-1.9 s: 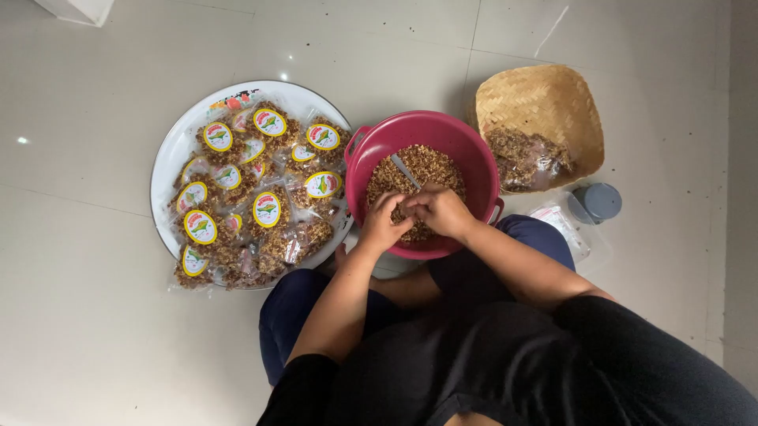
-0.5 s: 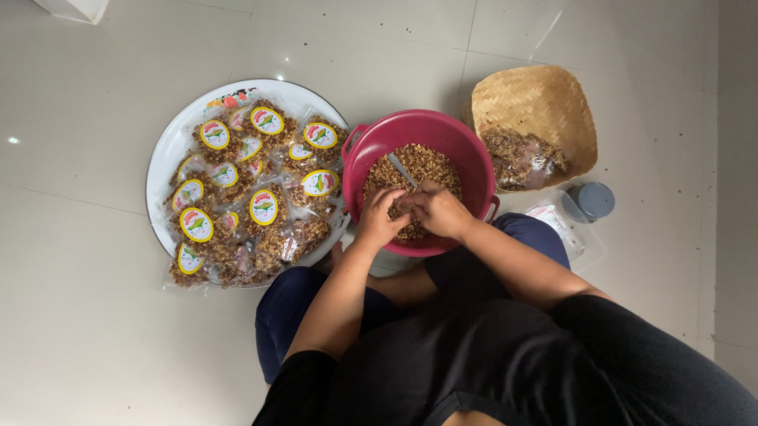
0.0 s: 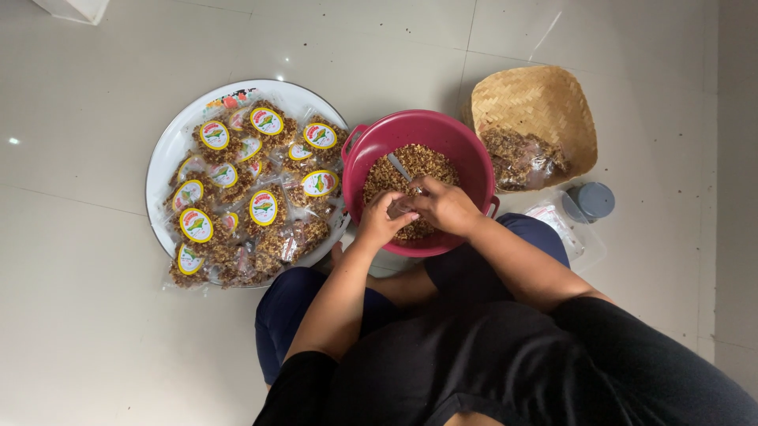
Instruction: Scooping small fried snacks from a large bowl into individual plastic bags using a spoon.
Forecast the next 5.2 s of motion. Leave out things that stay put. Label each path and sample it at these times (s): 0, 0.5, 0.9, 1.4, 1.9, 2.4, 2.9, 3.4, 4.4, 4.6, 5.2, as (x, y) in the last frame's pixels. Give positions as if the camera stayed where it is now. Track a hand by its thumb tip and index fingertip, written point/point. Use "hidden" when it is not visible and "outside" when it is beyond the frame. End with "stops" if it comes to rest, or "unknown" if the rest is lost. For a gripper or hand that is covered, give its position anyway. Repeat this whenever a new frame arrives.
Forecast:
metal spoon: (406, 174) (406, 174) (406, 174) (405, 172) (417, 155) (426, 159) (459, 170) (467, 172) (457, 177) (456, 179) (444, 186)
small clear plastic bag: (402, 206) (403, 205) (398, 205) (405, 208) (396, 201) (390, 198) (387, 198) (392, 204) stops
left hand: (418, 217)/(404, 197) (414, 217)/(405, 193) (411, 213)/(403, 192) (416, 216)/(408, 194) (411, 209)/(400, 187) (405, 206)/(392, 184) (402, 204)/(389, 184) (404, 212)/(396, 189) stops
right hand: (417, 208)/(409, 205) (419, 208)/(411, 207) (426, 186)/(431, 185) (414, 175)/(413, 171) (415, 164)/(417, 163) (424, 152)/(421, 157) (476, 160)/(475, 157) (486, 162)/(490, 155) (471, 168)/(475, 158) (470, 170)/(474, 160) (459, 183)/(462, 173)

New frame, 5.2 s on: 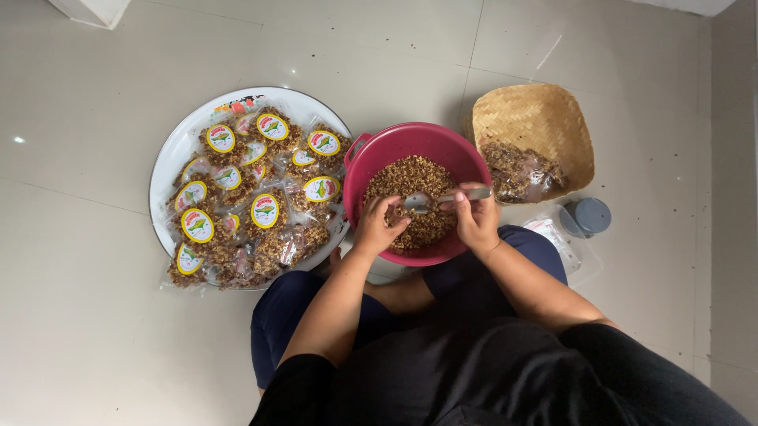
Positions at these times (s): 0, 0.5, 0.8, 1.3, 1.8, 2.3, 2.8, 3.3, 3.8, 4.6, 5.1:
metal spoon: (447, 198) (435, 205) (433, 208) (436, 191) (438, 202) (454, 189) (455, 186) (440, 195) (461, 183) stops
right hand: (461, 195)/(465, 185) (443, 203)/(441, 202) (438, 206)/(434, 203) (441, 189)/(439, 187) (435, 194)/(431, 199) (479, 172)/(472, 175) (484, 174)/(475, 174) (458, 190)/(450, 188) (465, 181)/(469, 173) (477, 177)/(489, 163) (397, 214)/(395, 215)

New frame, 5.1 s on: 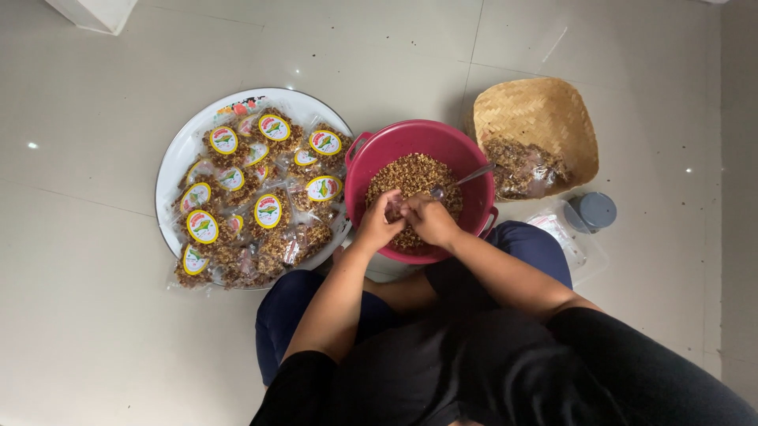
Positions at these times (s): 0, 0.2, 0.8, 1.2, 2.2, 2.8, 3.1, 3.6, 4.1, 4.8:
small clear plastic bag: (396, 209) (403, 214) (407, 213) (407, 211) (408, 213) (411, 216) (411, 217) (406, 210) (407, 205) (403, 202)
left hand: (408, 221)/(400, 193) (411, 219)/(407, 211) (414, 225)/(412, 197) (419, 220)/(413, 206) (409, 215)/(408, 210) (405, 215)/(409, 212) (407, 217)/(409, 215) (398, 206)/(400, 205) (411, 216)/(403, 201) (412, 218)/(404, 219)
right hand: (402, 211)/(401, 212) (413, 212)/(418, 216) (416, 211)/(421, 214) (415, 210)/(417, 208) (413, 211)/(413, 211) (418, 212)/(418, 212) (416, 215)/(415, 213) (419, 201)/(421, 202) (409, 223)/(413, 211) (410, 219)/(412, 215)

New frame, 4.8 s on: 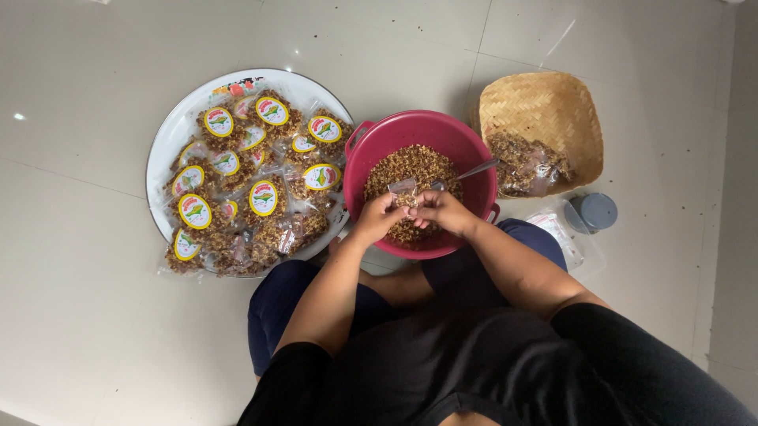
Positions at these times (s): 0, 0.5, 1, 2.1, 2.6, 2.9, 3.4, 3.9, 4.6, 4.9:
left hand: (413, 211)/(405, 213) (413, 210)/(408, 210) (410, 213)/(406, 207) (412, 215)/(408, 209) (411, 210)/(406, 207) (409, 202)/(407, 201) (404, 202)/(403, 196) (411, 209)/(411, 197) (408, 205)/(408, 201) (413, 212)/(409, 204)

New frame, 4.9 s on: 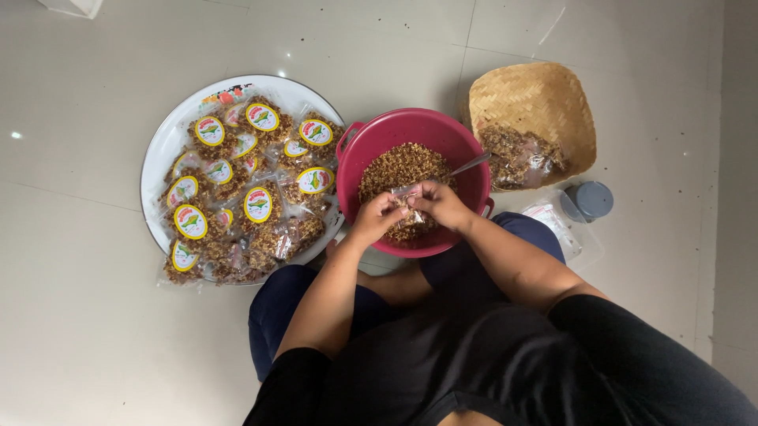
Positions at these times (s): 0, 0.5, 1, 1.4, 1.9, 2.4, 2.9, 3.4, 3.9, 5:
small clear plastic bag: (410, 204) (507, 143) hidden hidden hidden hidden hidden hidden hidden hidden
small clear plastic bag: hidden hidden hidden hidden hidden hidden (456, 141) (409, 200) (407, 201) (404, 222)
left hand: (408, 211)/(404, 203) (408, 218)/(408, 207) (409, 219)/(411, 211) (409, 220)/(410, 212) (409, 214)/(410, 206) (407, 211)/(408, 204) (404, 210)/(406, 204) (389, 196)/(394, 194) (398, 206)/(398, 206) (401, 217)/(395, 215)
right hand: (410, 202)/(412, 197) (524, 137)/(525, 137) (568, 222)/(578, 221) (554, 226)/(559, 221) (560, 225)/(559, 225) (567, 191)/(570, 192) (467, 144)/(463, 150) (418, 193)/(418, 203) (411, 198)/(424, 188) (411, 216)/(416, 211)

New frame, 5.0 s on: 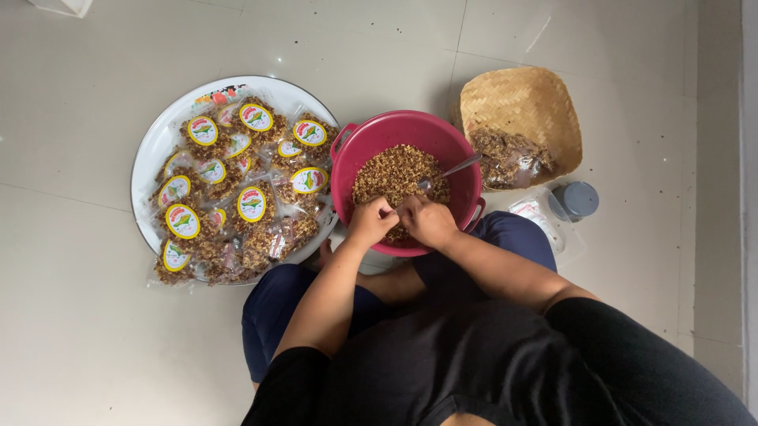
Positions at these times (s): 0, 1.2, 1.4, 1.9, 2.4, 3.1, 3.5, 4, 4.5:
small clear plastic bag: (398, 222) (394, 232) (393, 233) (402, 203) (403, 200) (401, 221) (401, 229) (398, 225) (396, 218)
left hand: (395, 217)/(389, 215) (393, 217)/(394, 216) (389, 216)/(395, 215) (396, 215)/(397, 202) (394, 203)/(395, 200) (403, 223)/(408, 214) (406, 233)/(410, 220) (412, 233)/(413, 212) (412, 234)/(407, 213)
right hand: (405, 216)/(410, 211) (396, 228)/(401, 231) (399, 229)/(401, 230) (408, 208)/(409, 199) (411, 201)/(413, 196) (405, 225)/(404, 227) (406, 233)/(410, 230) (407, 227)/(404, 228) (408, 222)/(404, 223)

